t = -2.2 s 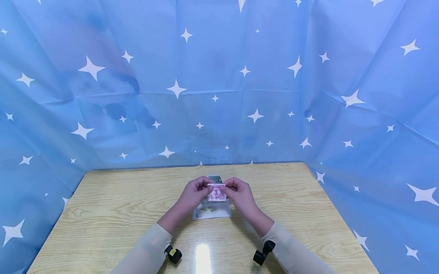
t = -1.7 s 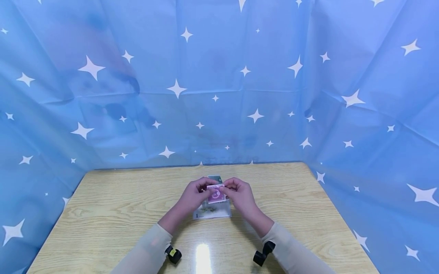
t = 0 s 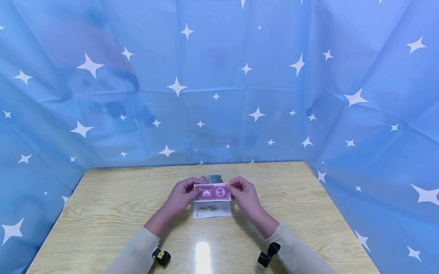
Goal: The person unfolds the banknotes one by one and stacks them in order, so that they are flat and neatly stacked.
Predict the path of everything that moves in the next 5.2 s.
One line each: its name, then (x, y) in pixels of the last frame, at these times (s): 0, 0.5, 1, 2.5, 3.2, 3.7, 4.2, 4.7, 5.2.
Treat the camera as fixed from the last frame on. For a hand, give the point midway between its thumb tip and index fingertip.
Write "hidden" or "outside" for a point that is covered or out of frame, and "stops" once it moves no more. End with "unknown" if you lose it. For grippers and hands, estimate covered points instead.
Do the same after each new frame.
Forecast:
pink-purple banknote: (213, 193) (212, 197) (212, 203) (212, 208) stops
left hand: (209, 188) (207, 192) (206, 198) (206, 204) (206, 205) (206, 205) (206, 205) (206, 204) (209, 190)
right hand: (232, 187) (233, 191) (232, 197) (229, 202) (229, 203) (229, 203) (229, 203) (229, 203) (229, 190)

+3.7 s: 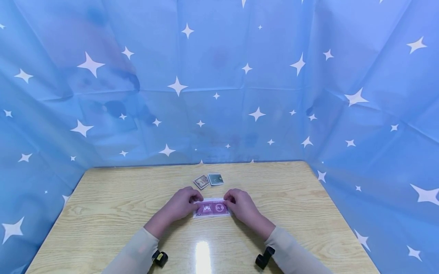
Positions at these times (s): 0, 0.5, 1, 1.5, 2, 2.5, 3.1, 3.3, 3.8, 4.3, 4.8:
left hand: (206, 204) (206, 204) (207, 203) (209, 189) (217, 176) (217, 180) (217, 180) (217, 180) (219, 172) stops
right hand: (230, 203) (229, 203) (229, 202) (229, 190) (226, 177) (223, 179) (224, 178) (225, 176) (225, 175) (226, 172) (227, 177)

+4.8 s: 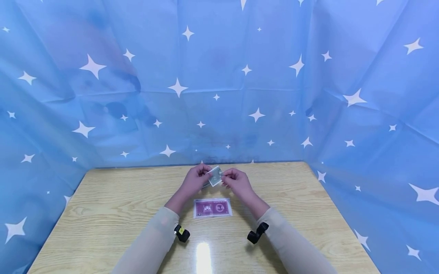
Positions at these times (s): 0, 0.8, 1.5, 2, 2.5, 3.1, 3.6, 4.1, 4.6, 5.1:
green banknote: (215, 177) (216, 185) (214, 179) (218, 183) (215, 190) (215, 190) (215, 188) (213, 191) (214, 194) (214, 199)
left hand: (218, 173) (218, 178) (215, 174) (218, 189) (217, 184) (218, 183) (216, 185) (214, 187) (208, 189) (208, 194)
right hand: (227, 177) (225, 178) (225, 181) (226, 178) (222, 183) (222, 183) (224, 181) (226, 182) (230, 186) (231, 192)

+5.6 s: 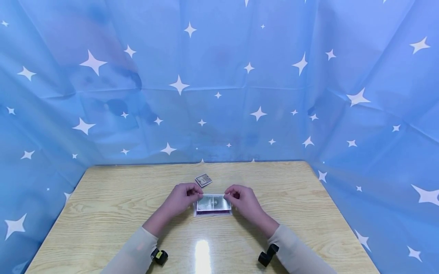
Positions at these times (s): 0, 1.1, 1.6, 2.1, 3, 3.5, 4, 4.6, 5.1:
left hand: (208, 197) (206, 201) (205, 202) (205, 202) (202, 184) (206, 179) (206, 182) (206, 182) (206, 175)
right hand: (230, 196) (228, 200) (228, 201) (228, 201) (224, 187) (213, 177) stops

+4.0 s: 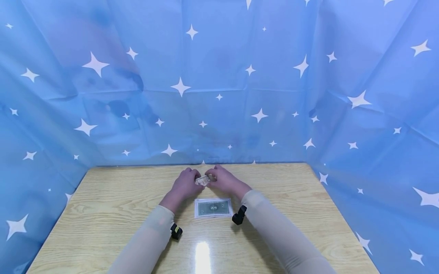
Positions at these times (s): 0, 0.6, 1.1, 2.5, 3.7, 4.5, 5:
tan-brown banknote: (203, 180) (204, 179) (204, 182) (209, 180) (207, 179) (214, 181) (211, 187)
left hand: (207, 183) (207, 183) (207, 176) (210, 178) (208, 175) (215, 188) (215, 181)
right hand: (211, 180) (212, 179) (212, 179) (219, 175) (217, 182) (221, 177) (218, 181)

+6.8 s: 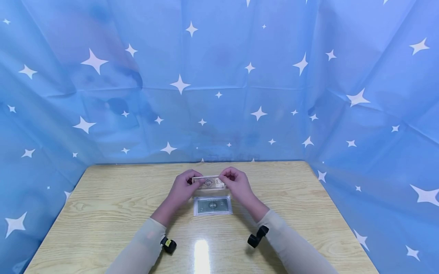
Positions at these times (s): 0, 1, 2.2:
tan-brown banknote: (209, 183) (211, 189) (212, 203)
left hand: (210, 180) (208, 185) (208, 198)
right hand: (225, 177) (229, 183) (226, 197)

